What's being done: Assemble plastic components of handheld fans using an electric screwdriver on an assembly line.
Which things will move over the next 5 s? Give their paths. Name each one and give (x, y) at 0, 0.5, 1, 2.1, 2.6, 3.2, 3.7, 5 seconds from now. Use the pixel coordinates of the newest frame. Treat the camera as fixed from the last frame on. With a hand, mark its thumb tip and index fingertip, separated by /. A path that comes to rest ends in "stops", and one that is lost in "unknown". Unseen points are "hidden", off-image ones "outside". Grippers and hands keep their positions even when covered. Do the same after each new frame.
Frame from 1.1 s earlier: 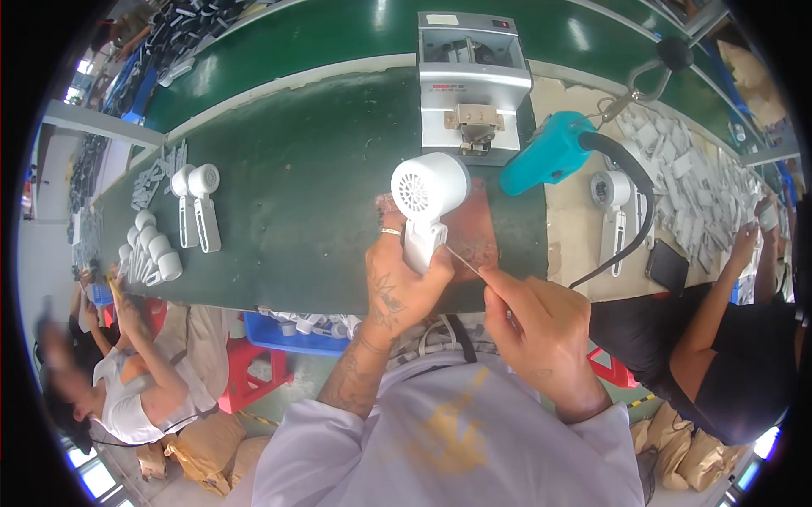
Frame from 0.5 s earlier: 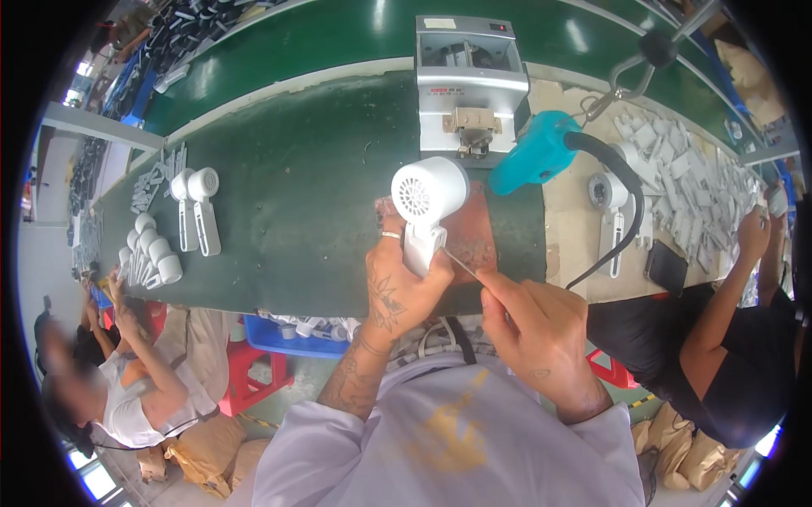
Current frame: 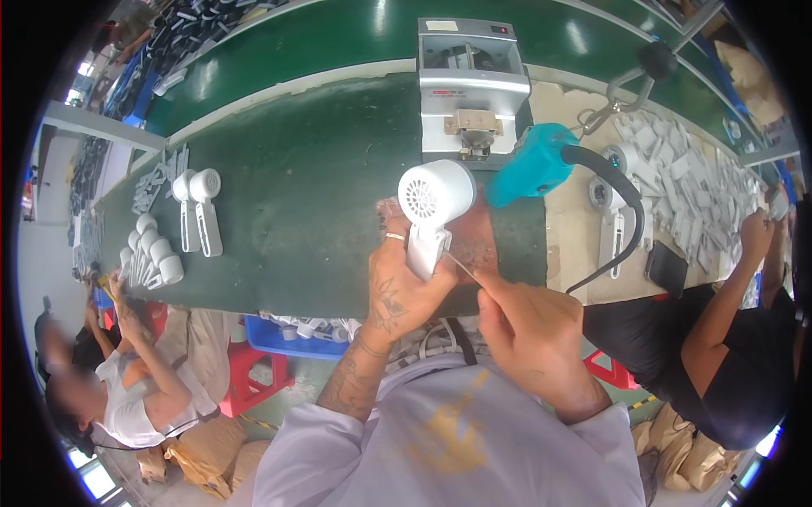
white handheld fan: (430, 221) (424, 214) (412, 208) (494, 227) (493, 225) (493, 228) (483, 240) (231, 183)
small manual screwdriver: (467, 271) (508, 253) hidden hidden hidden hidden (535, 197) (535, 197)
teal electric screwdriver: (533, 166) (533, 166) (533, 166) (545, 79) (565, 126) (566, 197) (588, 224) (628, 328)
left hand: (441, 256)/(423, 209) (448, 250)/(425, 218) (411, 252)/(387, 205) (480, 234)/(482, 201) (478, 233)/(478, 198) (478, 236)/(482, 203) (476, 257)/(474, 218) (239, 188)/(226, 199)
right hand: (485, 297)/(488, 275) (521, 287)/(524, 254) (529, 207)/(558, 168) (509, 76)/(494, 73) (537, 116)/(512, 119) (536, 204)/(515, 188) (561, 246)/(529, 212) (605, 353)/(584, 293)

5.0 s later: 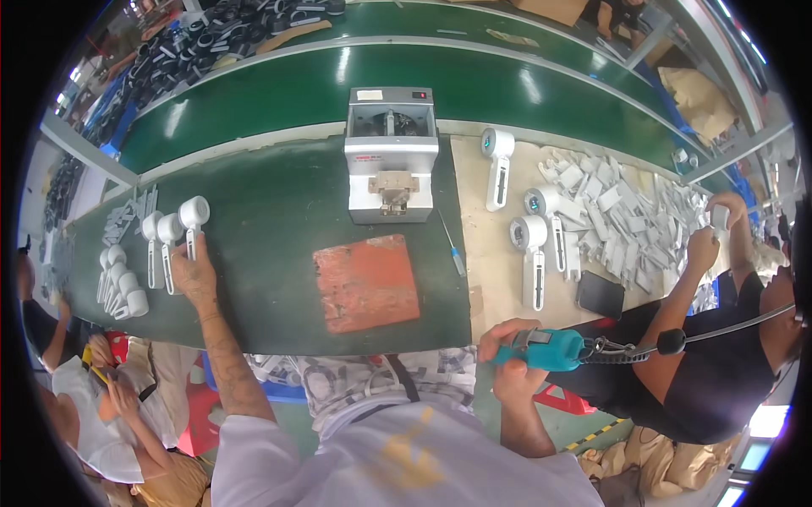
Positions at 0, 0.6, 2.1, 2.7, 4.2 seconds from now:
teal electric screwdriver: (539, 350) (531, 337) (580, 345) (486, 192) (466, 198)
white handheld fan: (532, 259) (532, 259) (494, 282) (393, 279) (389, 271)
left hand: (200, 234)/(188, 243) (206, 237)/(195, 247) (477, 291)/(473, 271) (404, 278)/(400, 256) (398, 270)/(403, 248)
right hand: (514, 373)/(498, 325) (504, 360)/(492, 318) (560, 365)/(545, 322) (447, 203)/(424, 171) (420, 201)/(416, 207)

